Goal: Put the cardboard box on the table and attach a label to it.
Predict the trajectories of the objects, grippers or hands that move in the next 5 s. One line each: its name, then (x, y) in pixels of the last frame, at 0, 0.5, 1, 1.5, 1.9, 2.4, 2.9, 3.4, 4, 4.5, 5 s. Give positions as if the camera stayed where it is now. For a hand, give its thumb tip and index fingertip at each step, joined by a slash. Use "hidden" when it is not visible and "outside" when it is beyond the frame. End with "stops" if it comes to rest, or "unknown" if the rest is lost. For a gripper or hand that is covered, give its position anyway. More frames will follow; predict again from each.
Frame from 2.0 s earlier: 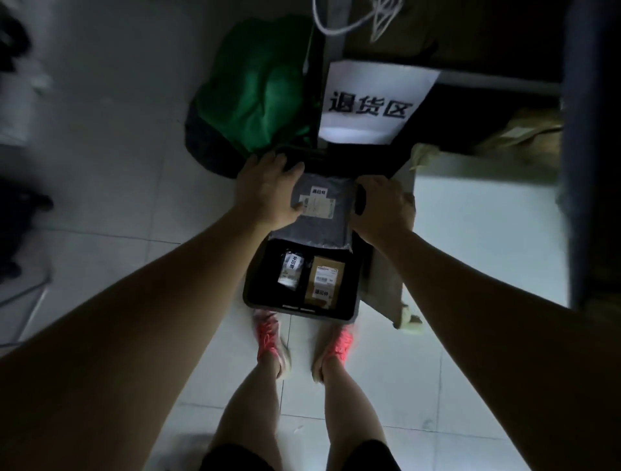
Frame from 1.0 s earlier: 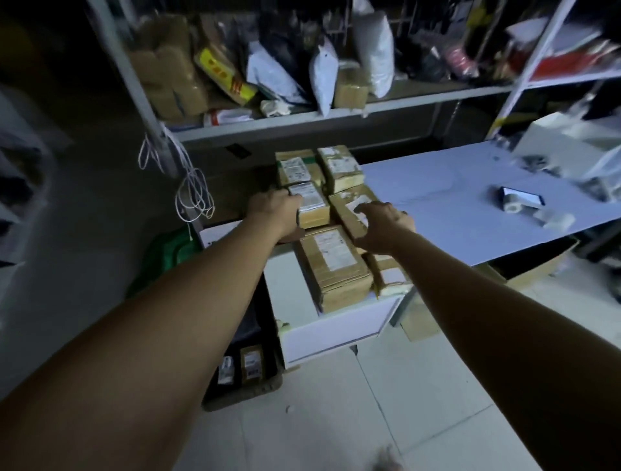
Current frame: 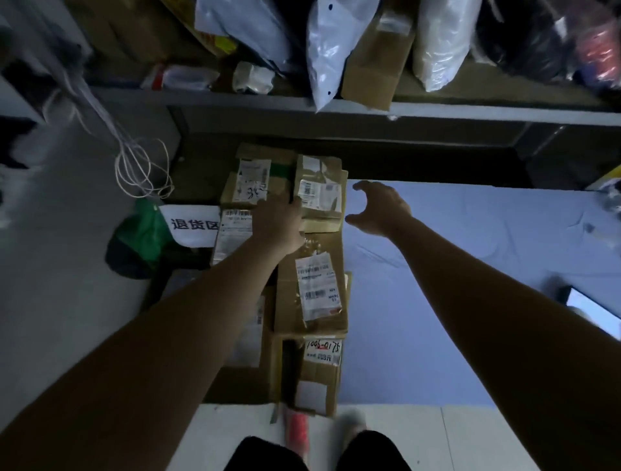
small flat cardboard box: (319, 191) (316, 190) (387, 189) (498, 288) (519, 314) (523, 314) (519, 312) (517, 312) (504, 299) (495, 270) (491, 264)
black handheld scanner with lit screen: (592, 311) (592, 311) (592, 311) (592, 311) (592, 311) (592, 311) (589, 314) (583, 296) (588, 309) (605, 324) (608, 316)
left hand: (301, 235)/(294, 207) (326, 226)/(303, 191) (388, 232)/(375, 187) (480, 318)/(478, 275) (493, 320)/(495, 290) (548, 342)/(506, 292) (546, 340)/(504, 290) (551, 342)/(502, 291) (536, 333)/(499, 284) (519, 303)/(490, 259) (509, 295)/(484, 251)
right hand: (345, 218)/(354, 184) (322, 168)/(330, 156) (401, 163)/(407, 152) (550, 280)/(553, 284) (569, 315)/(576, 325) (595, 301)/(589, 287) (581, 317)/(582, 290) (576, 303)/(584, 273) (584, 316)/(566, 287) (595, 335)/(592, 308) (596, 324)/(589, 295)

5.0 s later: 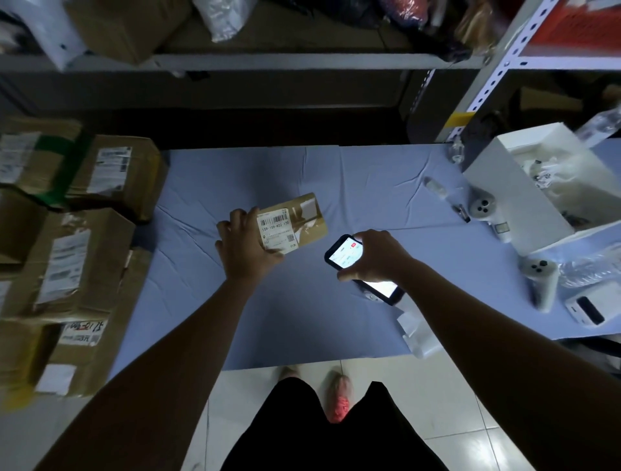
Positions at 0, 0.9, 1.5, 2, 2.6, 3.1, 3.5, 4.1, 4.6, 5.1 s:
small flat cardboard box: (288, 226) (312, 229) stops
black handheld scanner with lit screen: (363, 269) (402, 247) (399, 249) (406, 251) stops
white label roll with trailing backing strip: (412, 322) (412, 322) (418, 293) (420, 298) (416, 310) stops
left hand: (284, 257)/(255, 214) (315, 252)/(276, 217) (396, 282)/(375, 275) (377, 270)/(369, 281) (388, 275)/(372, 289) (394, 287)/(381, 290) (390, 283)/(382, 290) (390, 284)/(393, 286) (400, 284)/(392, 290) (391, 286)/(391, 289)
right hand: (338, 279)/(350, 250) (384, 249)/(400, 221) (385, 257)/(400, 230) (384, 270)/(388, 266) (392, 277)/(395, 282) (405, 281)/(397, 283) (403, 278)/(397, 281) (407, 280)/(398, 283) stops

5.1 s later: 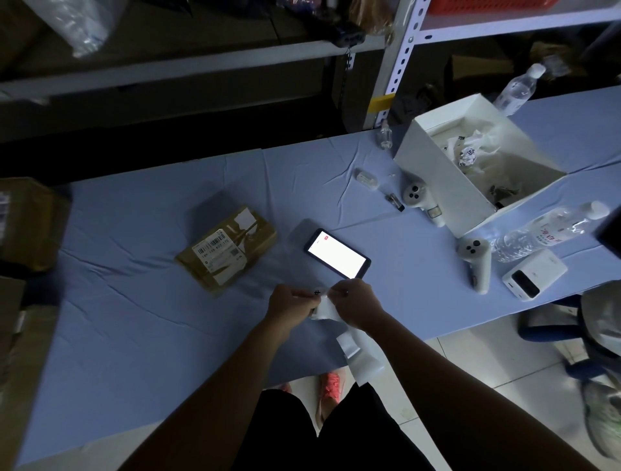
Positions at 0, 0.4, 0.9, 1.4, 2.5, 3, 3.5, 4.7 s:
white label roll with trailing backing strip: (344, 325) (345, 323) (339, 321) (320, 311) (304, 306) (310, 313) stops
small white sticker with black characters: hidden hidden (308, 287) (278, 249) (194, 260) (224, 248) (244, 238) (253, 238)
left hand: (318, 299)/(318, 303) (318, 302)/(313, 314) (300, 289)/(298, 293) (264, 251)/(265, 248) (192, 261)/(185, 254) (213, 241)/(212, 241) (231, 235)/(231, 232) (220, 255)/(200, 246)
right hand: (335, 290)/(329, 294) (325, 290)/(329, 299) (329, 291)/(337, 308) (324, 281)/(327, 283) (313, 287)/(322, 278) (233, 236)/(234, 231) (251, 230)/(254, 219) (260, 227)/(266, 214)

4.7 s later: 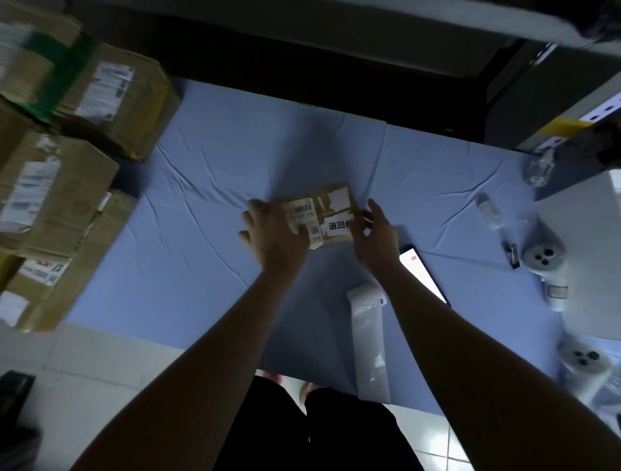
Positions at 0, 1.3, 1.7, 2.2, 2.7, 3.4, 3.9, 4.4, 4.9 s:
small flat cardboard box: (315, 218) outside outside outside outside (53, 236) (56, 238) (46, 239) (46, 239)
small white sticker with black characters: (340, 224) outside outside outside outside (62, 246) (65, 247) (60, 246) (60, 246)
left hand: (301, 228)/(285, 209) outside outside outside outside (34, 243)/(35, 229) (39, 245)/(40, 232) (14, 238)/(15, 222) outside
right hand: (354, 218)/(364, 204) outside outside outside outside (61, 244)/(70, 242) (63, 243)/(73, 241) (42, 241)/(52, 234) outside

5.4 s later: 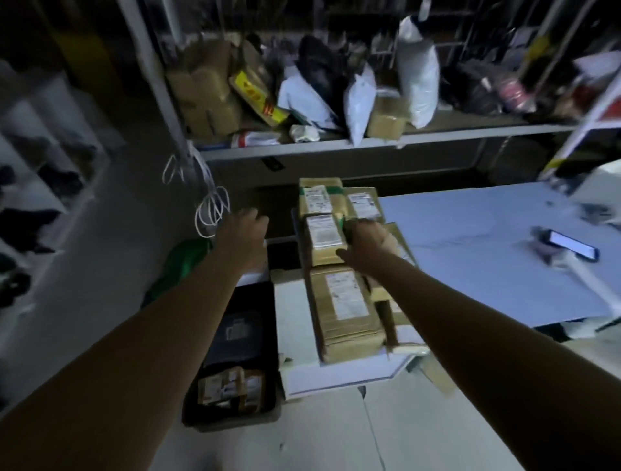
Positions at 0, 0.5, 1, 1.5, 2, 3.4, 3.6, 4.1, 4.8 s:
larger taped cardboard box: (393, 257) (393, 257) (388, 257) (432, 235) (516, 240) (530, 240) (531, 242) (519, 236) (520, 236)
black handheld scanner with lit screen: (571, 245) (571, 245) (571, 245) (571, 245) (571, 245) (569, 247) (570, 246) (576, 237) (599, 242)
left hand: (257, 247)/(259, 227) (395, 275)/(381, 251) (404, 283)/(380, 252) (455, 262)/(427, 230) (544, 263)/(518, 232) (571, 263)/(525, 239) (571, 265)/(526, 239) (559, 258)/(513, 236) (559, 259)/(517, 240)
right hand: (333, 253)/(343, 236) (413, 227)/(422, 207) (389, 238)/(392, 218) (442, 208)/(444, 195) (535, 224)/(528, 208) (572, 247)/(570, 232) (570, 245)/(571, 232) (585, 244)/(561, 223) (609, 252)/(583, 224)

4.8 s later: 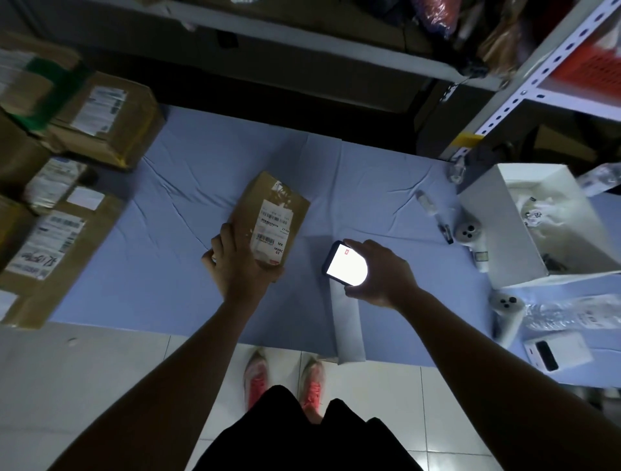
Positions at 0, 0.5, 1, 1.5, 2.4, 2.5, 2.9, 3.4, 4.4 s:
larger taped cardboard box: (269, 223) (269, 223) (270, 226) (269, 214) (291, 224) stops
black handheld scanner with lit screen: (354, 268) (356, 261) (369, 250) (380, 248) (382, 262) (380, 266) (381, 263) (391, 262) (391, 262)
white label roll with trailing backing strip: (346, 319) (346, 319) (346, 319) (346, 319) (346, 319) (346, 319) (346, 319) (349, 305) (357, 298)
left hand: (284, 273)/(235, 227) (284, 272)/(238, 229) (289, 275)/(245, 232) (281, 271)/(248, 219) (308, 258)/(266, 221) (309, 253)/(267, 221) (335, 274)/(329, 274) (341, 277)/(333, 265) (350, 262)/(348, 254)
right hand: (343, 288)/(347, 238) (347, 281)/(349, 231) (359, 270)/(363, 221) (373, 269)/(373, 221) (366, 271)/(382, 241) (364, 273)/(380, 242) (364, 267)/(383, 242) (357, 267)/(359, 266) (358, 262)/(363, 249)

